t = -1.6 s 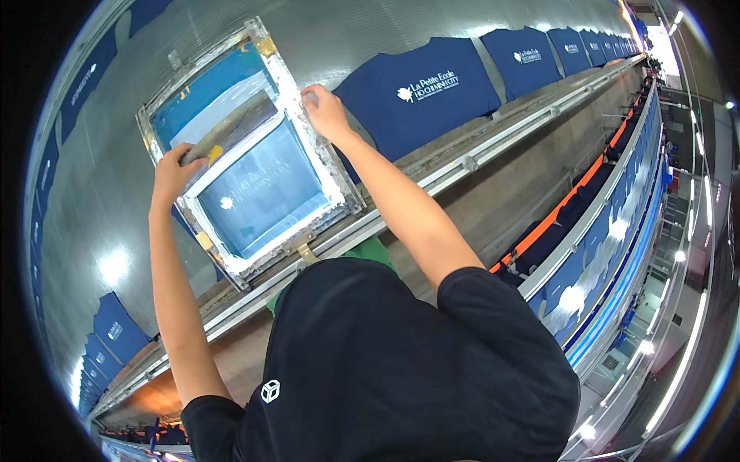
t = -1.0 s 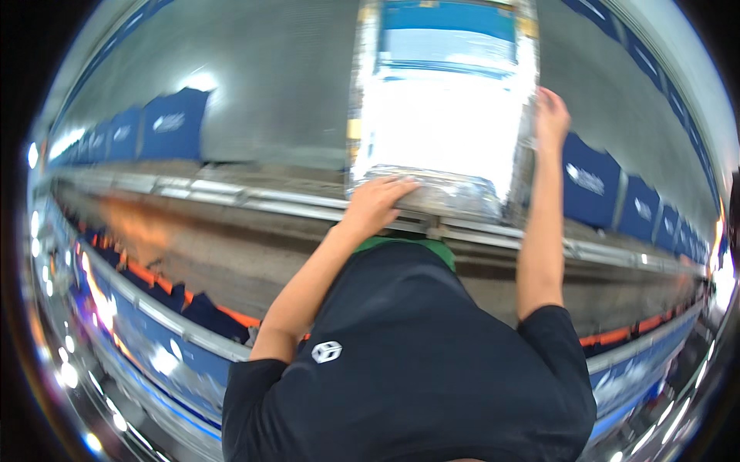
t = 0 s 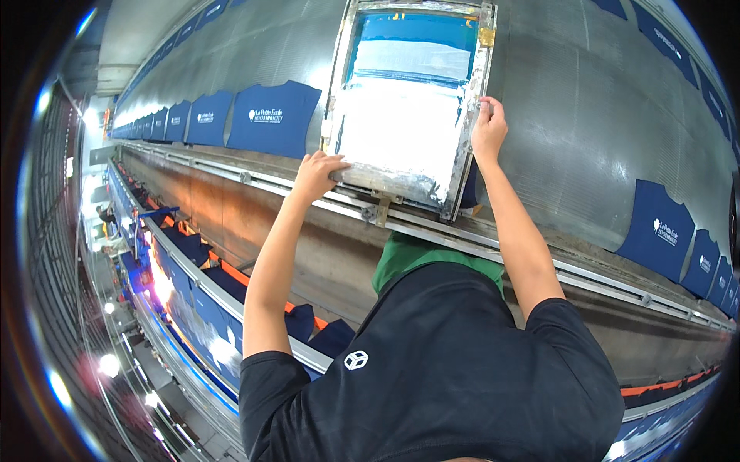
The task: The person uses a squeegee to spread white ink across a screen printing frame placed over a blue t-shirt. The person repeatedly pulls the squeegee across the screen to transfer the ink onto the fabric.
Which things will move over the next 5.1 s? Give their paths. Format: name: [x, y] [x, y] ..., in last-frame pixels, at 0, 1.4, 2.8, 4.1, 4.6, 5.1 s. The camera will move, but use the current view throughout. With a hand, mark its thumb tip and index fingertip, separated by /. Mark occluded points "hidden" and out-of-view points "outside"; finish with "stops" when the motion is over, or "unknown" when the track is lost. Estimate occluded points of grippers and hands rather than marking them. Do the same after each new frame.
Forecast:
screen printing frame: [409, 102] [400, 104] [400, 104] [424, 103] [381, 90] [281, 90]
squeegee: [387, 181] [391, 179] [414, 122] [429, 93] [355, 173] [269, 152]
left hand: [332, 181]/[348, 164] [345, 180]/[362, 166] [375, 123]/[375, 115] [388, 95]/[407, 86] [325, 186]/[341, 165] [244, 155]/[249, 145]
right hand: [486, 103]/[484, 102] [440, 196]/[432, 177] [448, 135]/[460, 120] [510, 96]/[507, 99] [462, 71]/[465, 73] [329, 80]/[335, 81]

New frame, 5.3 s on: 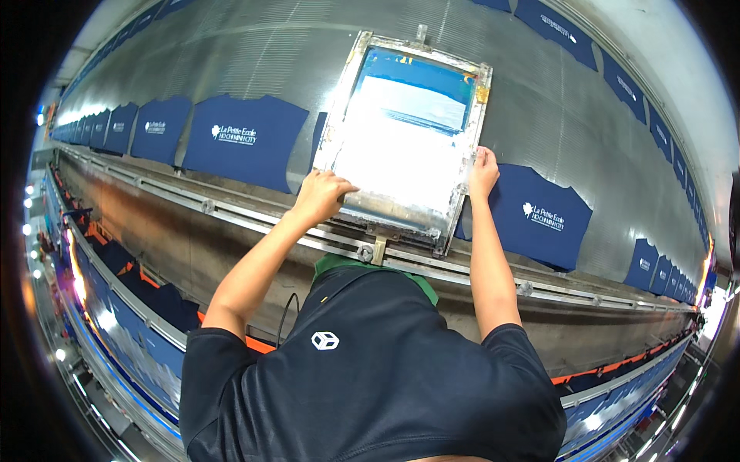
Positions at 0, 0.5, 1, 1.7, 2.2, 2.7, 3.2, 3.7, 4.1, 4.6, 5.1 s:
screen printing frame: [405, 136] [402, 140] [402, 140] [402, 140] [402, 140] [402, 140] [402, 140] [402, 140] [405, 141] [291, 120] [245, 111]
squeegee: [387, 208] [419, 117] [389, 211] [416, 121] [411, 132] [391, 202] [396, 187] [419, 123] [394, 200] [279, 186] [224, 175]
left hand: [339, 198]/[355, 190] [373, 116]/[381, 105] [338, 203]/[357, 193] [375, 128]/[378, 110] [370, 136]/[371, 121] [351, 199]/[350, 189] [381, 198]/[362, 177] [391, 121]/[388, 108] [364, 203]/[383, 190] [252, 189]/[252, 173] [198, 175]/[209, 164]
right hand: [483, 149]/[481, 149] [451, 135]/[462, 121] [435, 224]/[431, 208] [447, 145]/[461, 125] [443, 152]/[457, 137] [425, 214]/[435, 204] [409, 204]/[436, 197] [479, 160]/[480, 156] [492, 138]/[489, 136] [379, 111]/[377, 108] [319, 112]/[323, 110]

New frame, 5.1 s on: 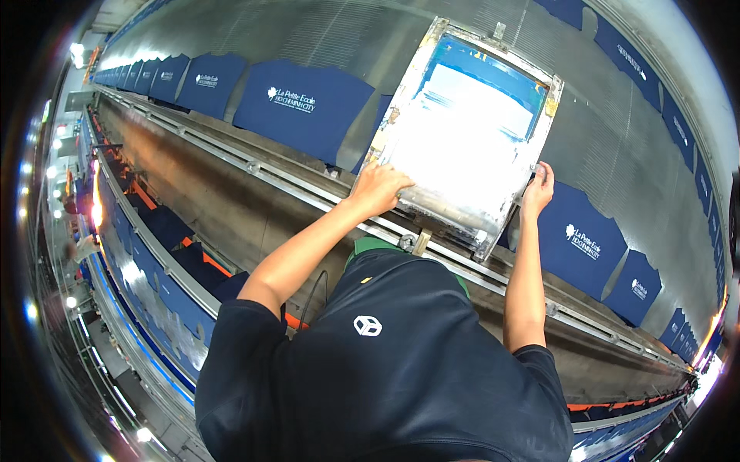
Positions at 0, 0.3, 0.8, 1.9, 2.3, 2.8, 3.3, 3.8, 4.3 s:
squeegee: [437, 207] [477, 138] [476, 137] [474, 143] [478, 132] [441, 202] [454, 175] [420, 108] [429, 134]
left hand: [390, 193]/[410, 184] [430, 129]/[442, 121] [433, 125]/[444, 117] [432, 136]/[439, 120] [439, 123]/[444, 108] [400, 186]/[413, 177] [412, 166]/[420, 149] [388, 143]/[386, 126] [399, 170]/[397, 152]
right hand: [540, 168]/[539, 164] [550, 166]/[554, 162] [505, 158]/[514, 152] [499, 168]/[511, 159] [507, 154]/[518, 146] [476, 225]/[482, 212] [485, 195]/[497, 185] [524, 179]/[540, 163] [511, 232]/[525, 219]

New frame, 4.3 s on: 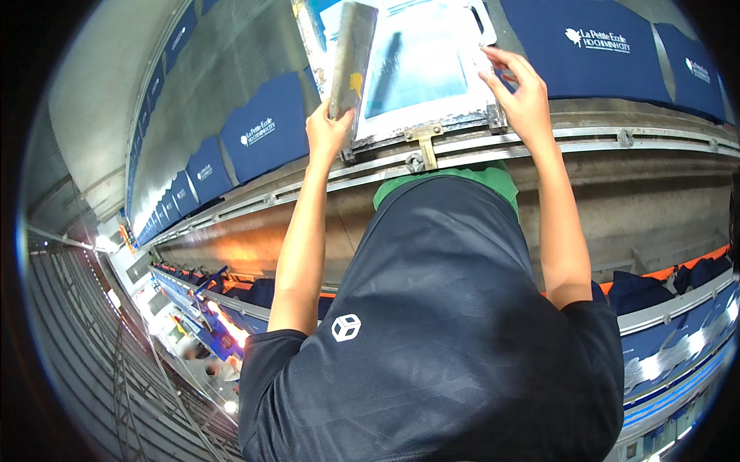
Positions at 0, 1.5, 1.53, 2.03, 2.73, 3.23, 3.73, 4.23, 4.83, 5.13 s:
screen printing frame: [399, 40] [405, 37] [403, 38] [402, 31] [261, 107] [261, 112] [265, 103] stops
squeegee: [350, 64] [392, 17] [389, 17] [417, 111] [278, 165] [261, 147] [252, 93] [240, 105] [218, 118] [215, 116]
left hand: [353, 111]/[341, 99] [374, 31]/[356, 27] [371, 33]/[357, 26] [385, 138]/[391, 107] [253, 189]/[253, 170] [238, 171]/[240, 154] [235, 115]/[237, 100] [229, 119]/[225, 109] [215, 129]/[212, 119] [215, 128]/[211, 115]
right hand: [483, 75]/[486, 50] [489, 1]/outside [483, 2]/outside outside [293, 70]/[298, 66] [293, 73]/[298, 69] [268, 87]/[273, 72] [256, 90]/[257, 87] [240, 105]/[243, 99] [235, 102]/[239, 92]

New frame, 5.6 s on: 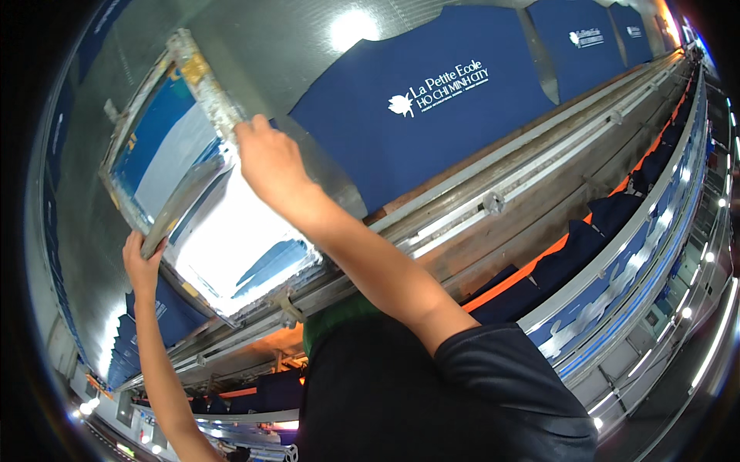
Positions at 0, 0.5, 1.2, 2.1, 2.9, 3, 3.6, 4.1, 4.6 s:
screen printing frame: [202, 185] [197, 193] [206, 199] [206, 199] [206, 199] [206, 199] [206, 199] [206, 199] [218, 169]
squeegee: [185, 202] [184, 191] [194, 186] [209, 217] [180, 174] [183, 171] [247, 266] [233, 233] [205, 205]
left hand: [158, 241]/[144, 239] [165, 234]/[153, 224] [179, 224]/[169, 216] [196, 257]/[184, 239] [174, 215]/[160, 194] [171, 211]/[157, 191] [237, 285]/[219, 276] [221, 246]/[207, 236] [196, 243]/[189, 220]
right hand: [245, 145]/[247, 139] [254, 121]/[258, 115] [232, 162]/[232, 142] [248, 196]/[247, 174] [218, 155]/[220, 130] [216, 147]/[215, 122] [276, 256]/[269, 237] [238, 199]/[249, 163] [258, 88]/[262, 82]

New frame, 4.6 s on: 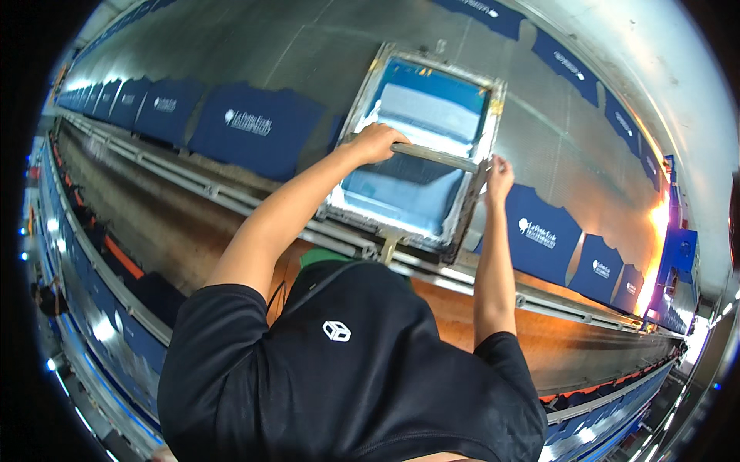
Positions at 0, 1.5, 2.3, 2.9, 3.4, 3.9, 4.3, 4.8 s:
screen printing frame: [416, 148] [402, 133] [402, 133] [402, 133] [402, 133] [402, 133] [402, 133] [396, 128]
squeegee: [428, 155] [430, 117] [371, 235] [405, 150] [430, 106] [377, 213] [387, 182] [426, 113]
left hand: [385, 155]/[403, 145] [376, 108]/[387, 97] [316, 224]/[340, 210] [362, 151]/[364, 131] [388, 105]/[394, 87] [346, 208]/[344, 188] [375, 190]/[361, 163] [399, 114]/[399, 95]
right hand: [489, 154]/[488, 153] [469, 139]/[481, 124] [411, 250]/[412, 237] [432, 174]/[446, 168] [454, 134]/[469, 129] [411, 226]/[421, 214] [403, 198]/[425, 193] [476, 153]/[472, 150]

